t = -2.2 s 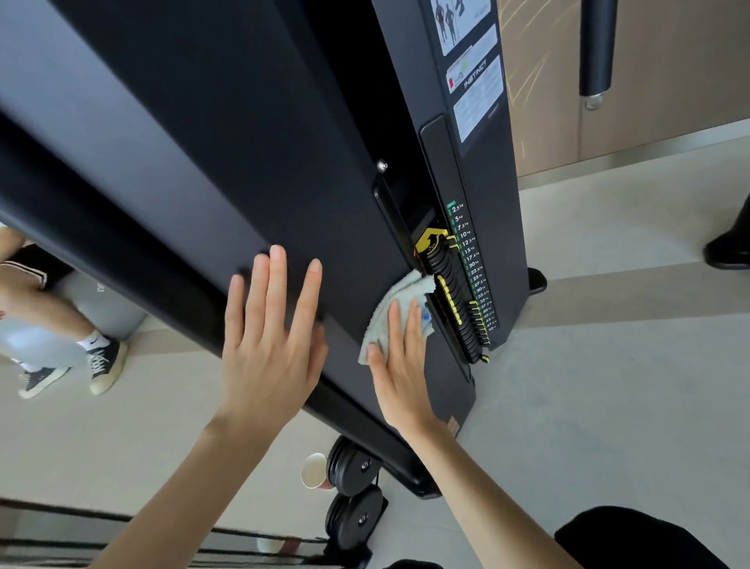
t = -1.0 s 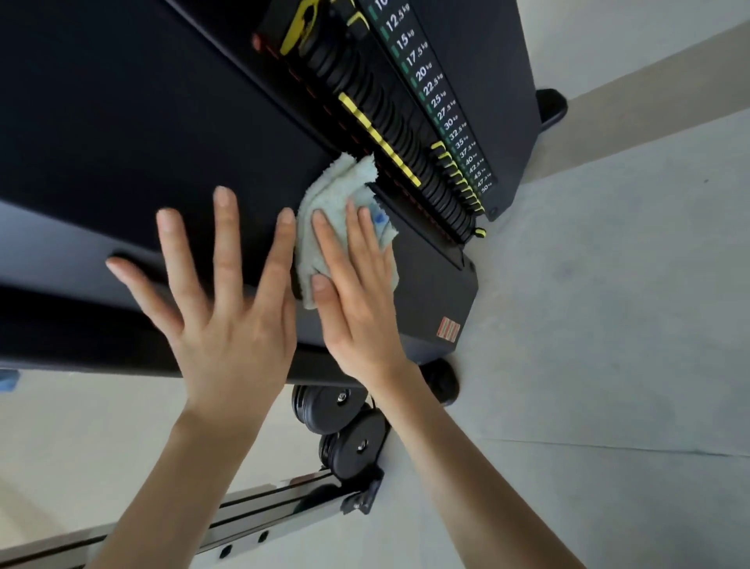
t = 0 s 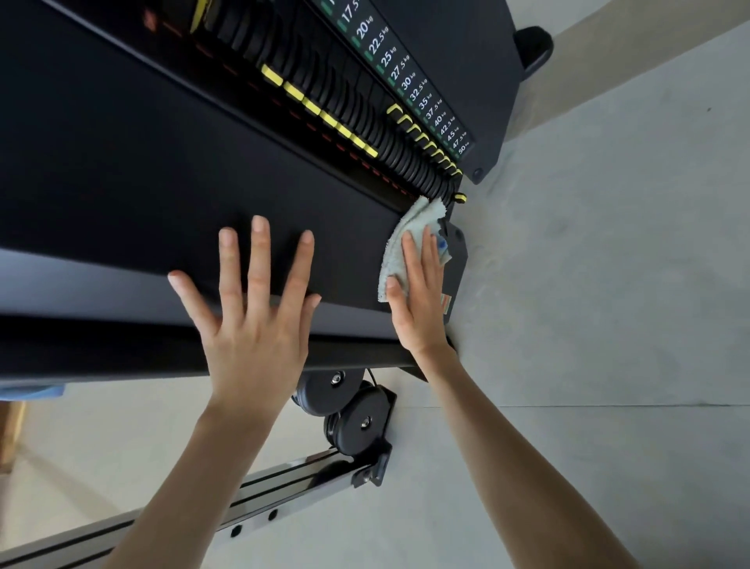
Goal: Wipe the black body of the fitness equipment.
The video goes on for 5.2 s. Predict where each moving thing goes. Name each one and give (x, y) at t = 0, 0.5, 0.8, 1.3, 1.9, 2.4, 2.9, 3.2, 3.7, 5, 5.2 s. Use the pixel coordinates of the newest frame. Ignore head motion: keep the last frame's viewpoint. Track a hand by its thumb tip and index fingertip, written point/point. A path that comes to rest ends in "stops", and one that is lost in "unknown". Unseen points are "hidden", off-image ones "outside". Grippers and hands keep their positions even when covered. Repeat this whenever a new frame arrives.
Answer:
light blue-green cleaning cloth: (414, 246) (458, 267) (428, 267) (404, 254) (345, 236) (321, 219) (144, 153) (209, 204) outside (148, 129) (242, 167)
left hand: (306, 284)/(296, 234) (309, 282)/(294, 231) (307, 282)/(291, 230) (235, 289)/(182, 232) (230, 285)/(124, 215) (207, 291)/(127, 224) (126, 282)/outside (22, 278)/outside (105, 274)/outside (175, 261)/outside (181, 260)/outside
right hand: (393, 267)/(408, 231) (445, 255)/(462, 238) (406, 272)/(430, 244) (377, 262)/(402, 231) (313, 258)/(325, 210) (286, 253)/(291, 197) (102, 236)/(78, 144) (158, 248)/(156, 165) outside (112, 197)/(91, 112) (231, 210)/(215, 163)

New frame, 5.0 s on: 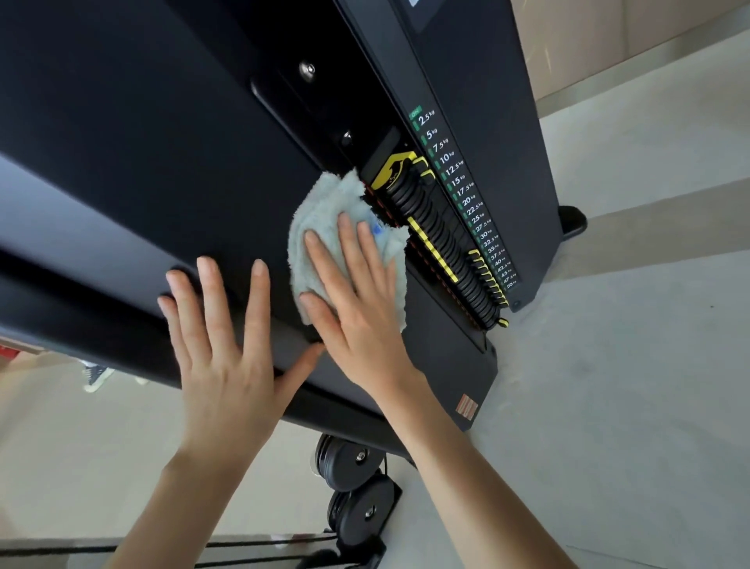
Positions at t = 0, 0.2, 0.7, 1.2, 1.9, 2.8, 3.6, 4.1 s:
light blue-green cleaning cloth: (347, 248) (380, 276) (298, 227) hidden hidden hidden hidden hidden
left hand: (316, 328)/(249, 261) (317, 327)/(250, 260) (242, 387)/(222, 279) unknown
right hand: (311, 282)/(317, 230) (364, 302)/(360, 267) (280, 267)/(300, 246) unknown

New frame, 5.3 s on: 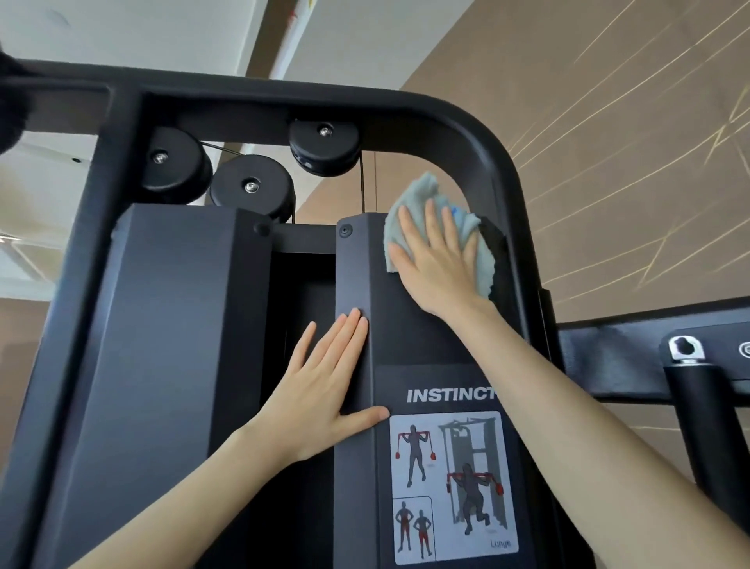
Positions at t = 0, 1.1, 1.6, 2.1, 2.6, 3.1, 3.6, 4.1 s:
light blue-green cleaning cloth: (437, 237) (444, 316) (456, 491) (452, 425) (438, 253) (443, 324) (438, 431) (439, 395)
left hand: (389, 406)/(361, 320) (367, 485)/(355, 395) (374, 537)/(367, 448) (378, 477)/(366, 396) (385, 455)/(368, 376) (374, 490)/(356, 407) (376, 549)/(359, 454) outside/(361, 521)
right hand: (396, 243)/(407, 203) (405, 339)/(398, 295) (406, 530)/(399, 463) (404, 453)/(405, 396) (390, 266)/(402, 221) (392, 342)/(402, 291) (384, 456)/(397, 399) (388, 417)/(403, 363)

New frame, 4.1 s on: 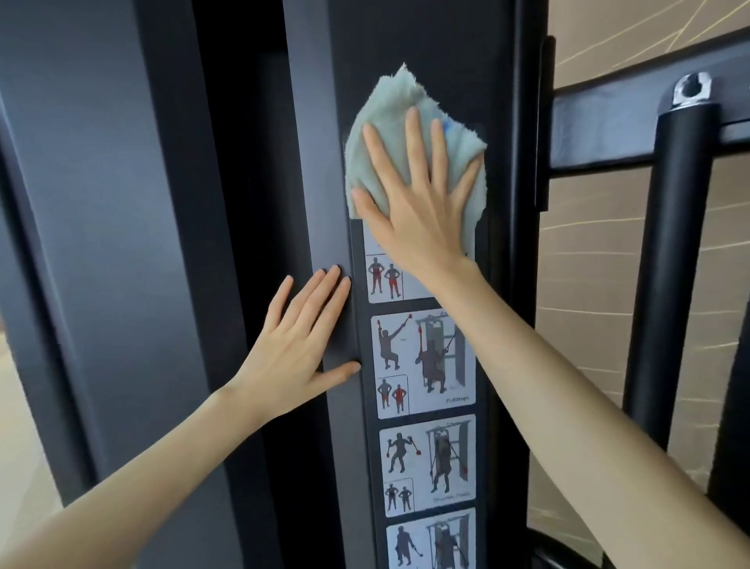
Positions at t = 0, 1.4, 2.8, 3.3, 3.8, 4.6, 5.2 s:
light blue-green cleaning cloth: (414, 161) (416, 325) (434, 568) outside outside outside outside
left hand: (356, 357)/(340, 279) (357, 434)/(348, 376) outside outside outside outside outside
right hand: (359, 185)/(375, 128) (369, 343)/(389, 297) outside/(413, 537) outside outside outside outside

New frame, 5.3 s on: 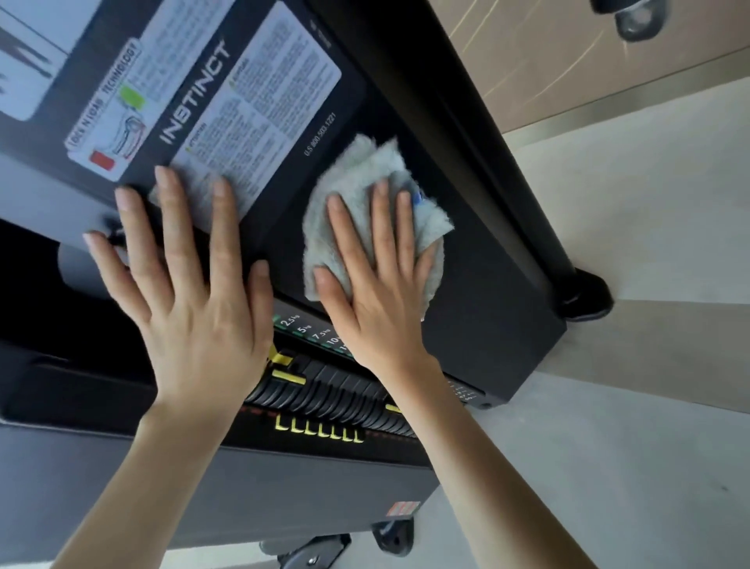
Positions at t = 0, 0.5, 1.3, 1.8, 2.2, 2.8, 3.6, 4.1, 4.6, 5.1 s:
light blue-green cleaning cloth: (375, 223) (426, 253) (483, 266) (536, 301) (547, 326) (457, 322) (410, 284) (238, 125) outside (173, 76)
left hand: (247, 255)/(202, 185) (339, 275)/(341, 213) (383, 300)/(382, 242) (393, 301)/(391, 239) (397, 299)/(392, 238) (364, 304)/(350, 244) (278, 299)/(240, 224) (215, 281)/(108, 191) (165, 261)/(34, 135) (181, 260)/outside
right hand: (323, 257)/(342, 192) (386, 273)/(408, 223) (451, 274)/(472, 236) (517, 299)/(539, 275) (534, 323)/(559, 307) (421, 322)/(467, 287) (364, 303)/(399, 249) (166, 189)/(182, 78) (24, 31)/outside (139, 163)/(99, 49)

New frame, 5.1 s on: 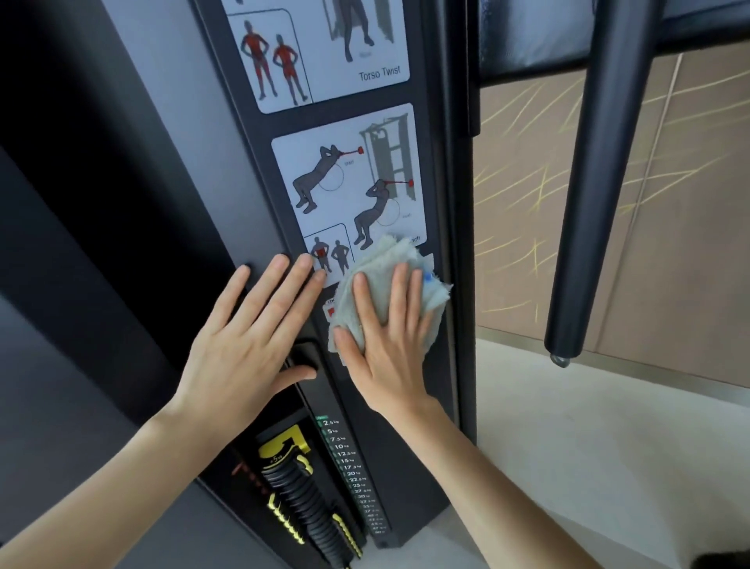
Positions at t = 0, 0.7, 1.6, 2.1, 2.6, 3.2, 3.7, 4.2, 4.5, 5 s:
light blue-green cleaning cloth: (388, 297) (341, 171) (354, 80) (403, 269) hidden hidden hidden hidden hidden hidden
left hand: (309, 363)/(309, 263) (264, 321)/(251, 213) (292, 242)/(233, 110) (352, 314)/(345, 228) unknown
right hand: (341, 317)/(359, 266) (283, 215)/(281, 140) (295, 103)/(307, 29) (381, 305)/(381, 254) unknown

